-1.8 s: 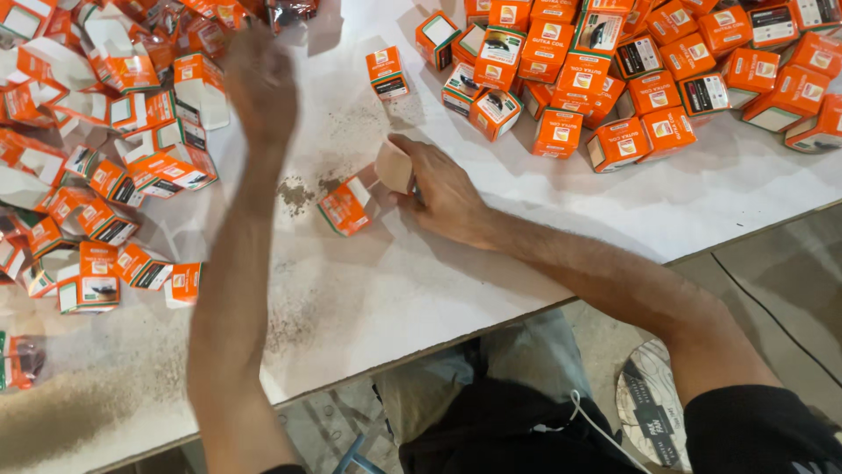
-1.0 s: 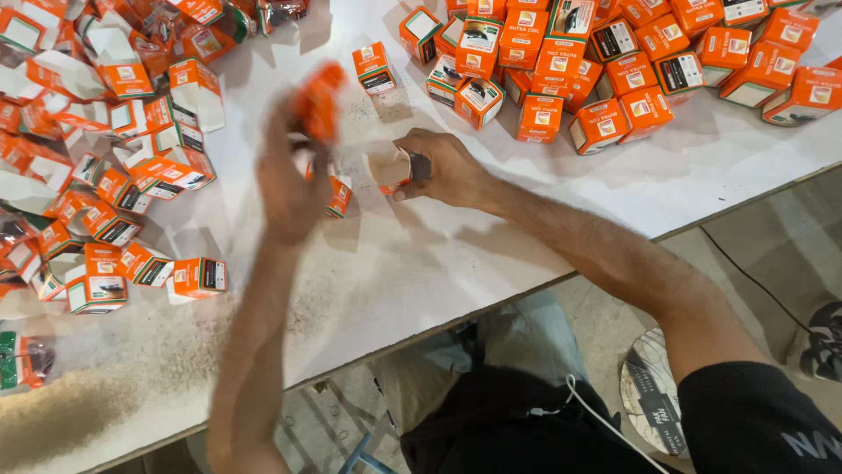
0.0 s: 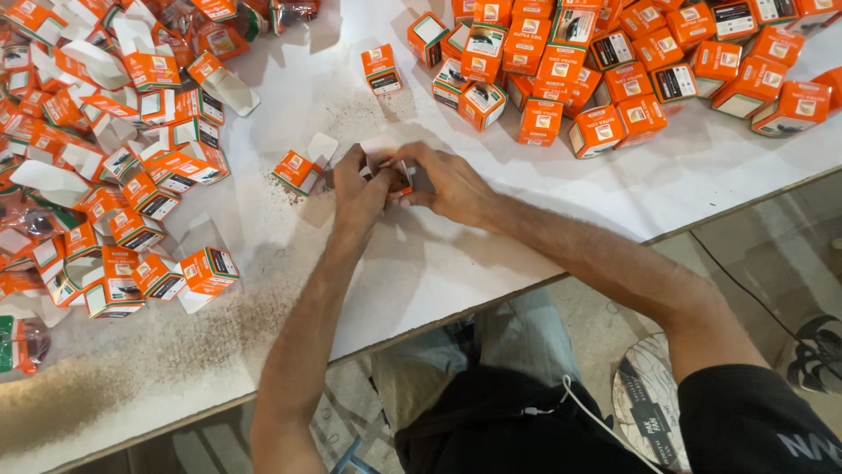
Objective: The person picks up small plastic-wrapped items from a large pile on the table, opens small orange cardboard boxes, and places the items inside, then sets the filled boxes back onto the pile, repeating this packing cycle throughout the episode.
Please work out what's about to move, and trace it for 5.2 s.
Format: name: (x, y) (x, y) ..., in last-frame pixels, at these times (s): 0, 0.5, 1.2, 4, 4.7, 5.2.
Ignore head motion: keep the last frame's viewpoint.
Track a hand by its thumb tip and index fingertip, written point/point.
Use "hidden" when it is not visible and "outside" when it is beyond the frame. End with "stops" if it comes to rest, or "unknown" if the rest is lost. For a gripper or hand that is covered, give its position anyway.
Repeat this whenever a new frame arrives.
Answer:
small orange cardboard box: hidden hidden hidden (393, 186) (372, 246) hidden
left hand: (391, 171)/(388, 153) (383, 169)/(385, 166) (394, 191)/(394, 175) unknown
right hand: (402, 205)/(400, 156) (408, 205)/(405, 154) (404, 203)/(417, 163) (403, 218)/(397, 151) (386, 268)/(360, 223) (168, 133)/(165, 53)

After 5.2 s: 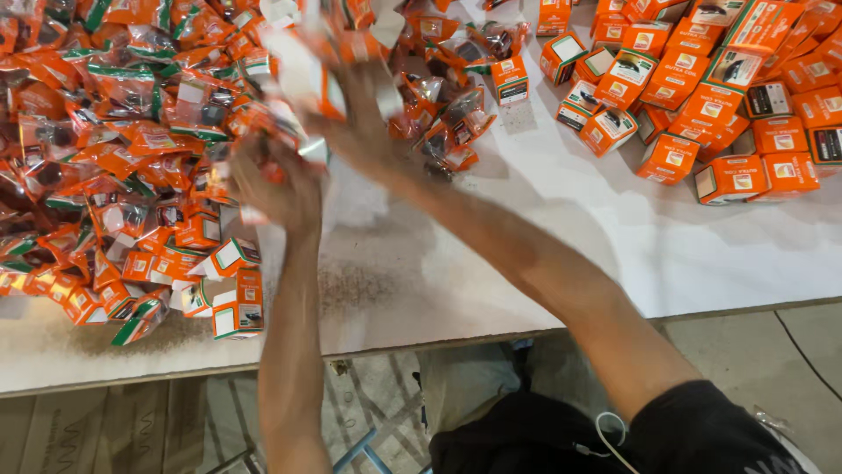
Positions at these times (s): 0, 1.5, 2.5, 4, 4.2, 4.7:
small orange cardboard box: hidden (510, 197) (492, 210) hidden hidden hidden
orange plastic-wrapped item: hidden (520, 207) (491, 208) hidden hidden hidden
small orange cardboard box: hidden hidden hidden hidden (500, 178) (489, 195)
left hand: (278, 132)/(254, 127) (513, 224)/(516, 196) (481, 201)/(487, 194) (463, 232)/(465, 188) (478, 211)/(481, 137) (456, 138)/(469, 124)
right hand: (294, 112)/(310, 41) (511, 238)/(512, 194) (506, 236)/(507, 212) (484, 232)/(489, 167) (505, 199)/(506, 150) (496, 225)/(496, 175)

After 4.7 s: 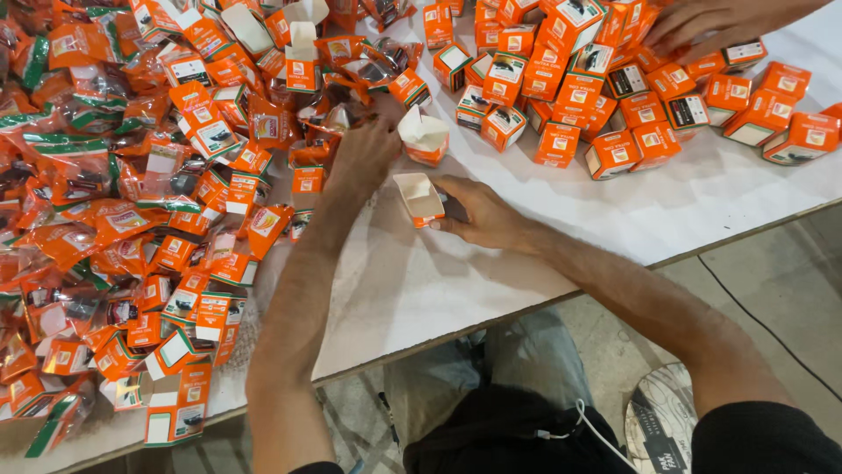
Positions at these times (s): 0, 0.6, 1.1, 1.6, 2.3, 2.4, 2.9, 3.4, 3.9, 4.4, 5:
small orange cardboard box: (421, 201) (445, 207) (438, 208) (430, 205) (426, 208) (427, 209) (429, 209) (451, 146) hidden hidden hidden
small orange cardboard box: (424, 137) (424, 137) (424, 137) (424, 137) (424, 137) (424, 137) (424, 137) (424, 137) (434, 173) (428, 190) (422, 180)
orange plastic-wrapped item: hidden hidden hidden hidden hidden hidden hidden hidden hidden (380, 147) (424, 183)
left hand: (383, 152)/(393, 137) (432, 218)/(414, 195) (433, 226)/(427, 192) (423, 197)/(408, 175) (417, 193)/(414, 198) (420, 196)/(417, 191) (422, 218)/(424, 206) (404, 191)/(399, 170) (380, 149)/(378, 124) (372, 153)/(369, 128) (426, 200)/(424, 185)
right hand: (433, 229)/(423, 181) (439, 226)/(431, 192) (436, 227)/(432, 190) (436, 229)/(438, 186) (436, 227)/(430, 196) (436, 227)/(434, 201) (430, 231)/(446, 196) (446, 182)/(449, 142) (436, 200)/(432, 152) (437, 215)/(434, 171) (435, 220)/(430, 176)

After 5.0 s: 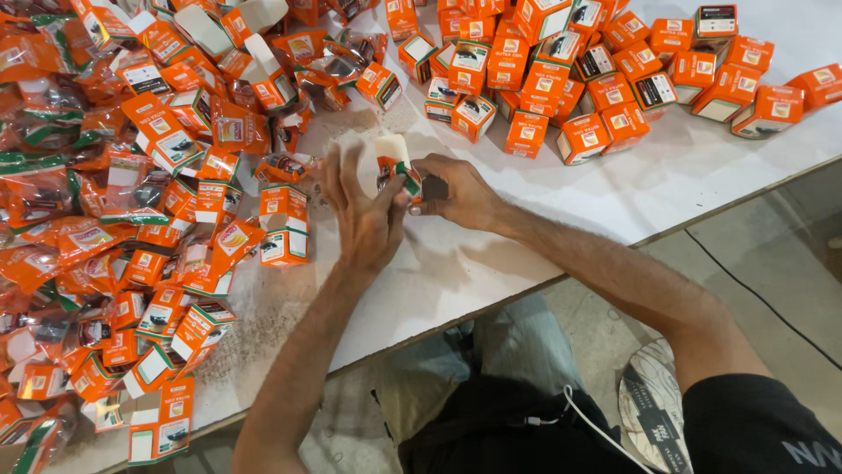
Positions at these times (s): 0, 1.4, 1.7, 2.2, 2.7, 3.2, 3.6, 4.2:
small orange cardboard box: (400, 175) (408, 190) (410, 186) (455, 68) hidden hidden hidden hidden
small orange cardboard box: (283, 205) (283, 205) (283, 205) (289, 209) (408, 185) (413, 148) (400, 174) (405, 191)
small orange cardboard box: (284, 246) (284, 246) (284, 246) (317, 198) (354, 145) (410, 285) stops
orange plastic-wrapped item: (284, 167) (284, 167) (284, 167) (284, 167) (289, 161) (294, 156) (402, 186) (394, 183)
left hand: (405, 195)/(402, 180) (410, 204)/(406, 178) (410, 201)/(405, 188) (329, 210)/(286, 182) (326, 170)/(323, 131) (316, 167)/(301, 155) (330, 12)/outside (397, 180)/(382, 166)
right hand: (415, 215)/(407, 170) (416, 207)/(425, 173) (415, 207)/(421, 172) (424, 154)/(444, 98) (410, 206)/(400, 151) (418, 174)/(420, 140) (414, 211)/(406, 171) (411, 214)/(406, 167)

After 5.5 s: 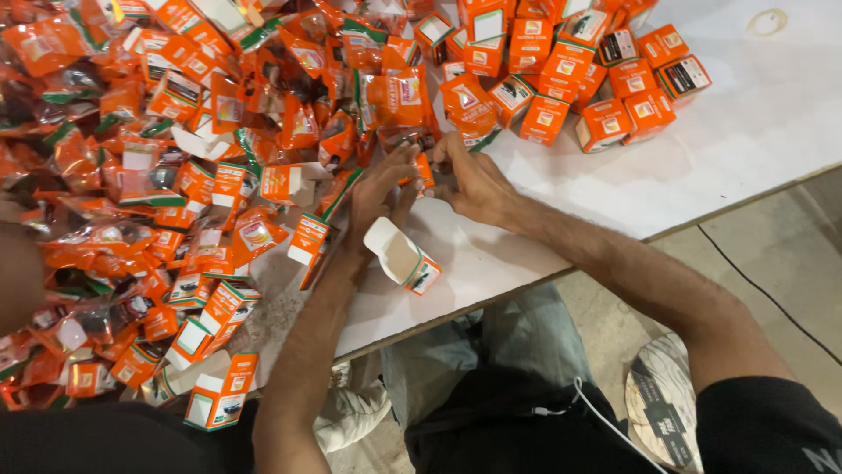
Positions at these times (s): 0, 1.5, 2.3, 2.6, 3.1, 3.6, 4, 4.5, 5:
small orange cardboard box: (407, 259) (509, 184) (443, 204) (443, 215) (437, 198) (434, 198) (443, 204) stops
orange plastic-wrapped item: hidden hidden (407, 235) (440, 211) (432, 194) (432, 199) hidden hidden hidden
left hand: (419, 182)/(416, 171) (472, 169)/(493, 132) (424, 223)/(403, 206) (437, 239)/(446, 203) (443, 201)/(431, 183) (417, 203)/(429, 199) (435, 206)/(442, 178) (441, 218)/(441, 202) (431, 239)/(439, 228)
right hand: (425, 195)/(443, 156) (515, 209)/(513, 164) (462, 231)/(451, 185) (456, 233)/(442, 188) (456, 232)/(447, 180) (458, 227)/(442, 193) (457, 231)/(459, 192) (460, 228)/(466, 188) (466, 234)/(454, 215)

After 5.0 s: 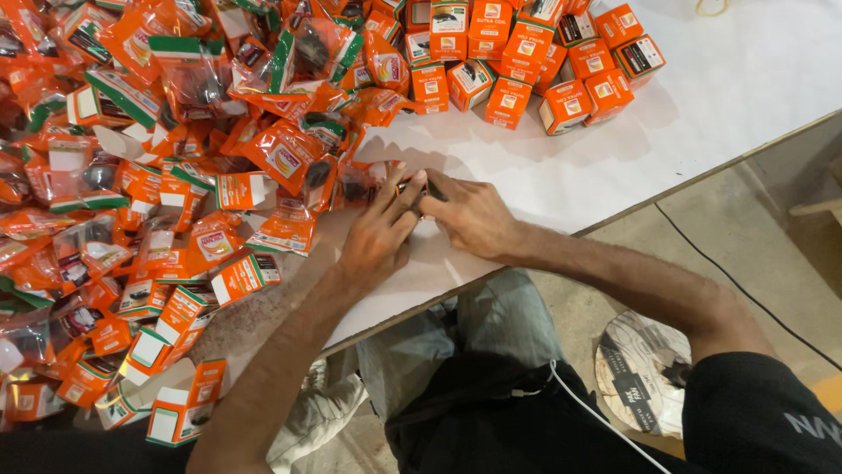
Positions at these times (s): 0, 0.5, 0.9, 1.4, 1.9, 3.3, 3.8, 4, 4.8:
small orange cardboard box: (416, 194) (450, 64) hidden hidden hidden hidden hidden hidden hidden
small orange cardboard box: (245, 276) (245, 276) (266, 258) (432, 178) (463, 171) (417, 210) (428, 216) (435, 223) (463, 250)
orange plastic-wrapped item: (366, 182) (366, 182) (366, 182) (366, 182) (423, 175) (414, 217) hidden hidden hidden
left hand: (402, 229)/(409, 217) (379, 243)/(374, 231) (269, 273)/(237, 239) (379, 214)/(390, 181) (418, 200)/(423, 173) (403, 218)/(407, 205) (425, 102)/(425, 83) (473, 116)/(477, 98) (425, 259)/(414, 219)
right hand: (437, 222)/(424, 203) (445, 112)/(436, 94) (452, 111)/(457, 68) (442, 213)/(429, 178) (459, 207)/(461, 157) (447, 234)/(426, 203) (447, 232)/(449, 190) (458, 228)/(458, 187) (490, 251)/(472, 213)

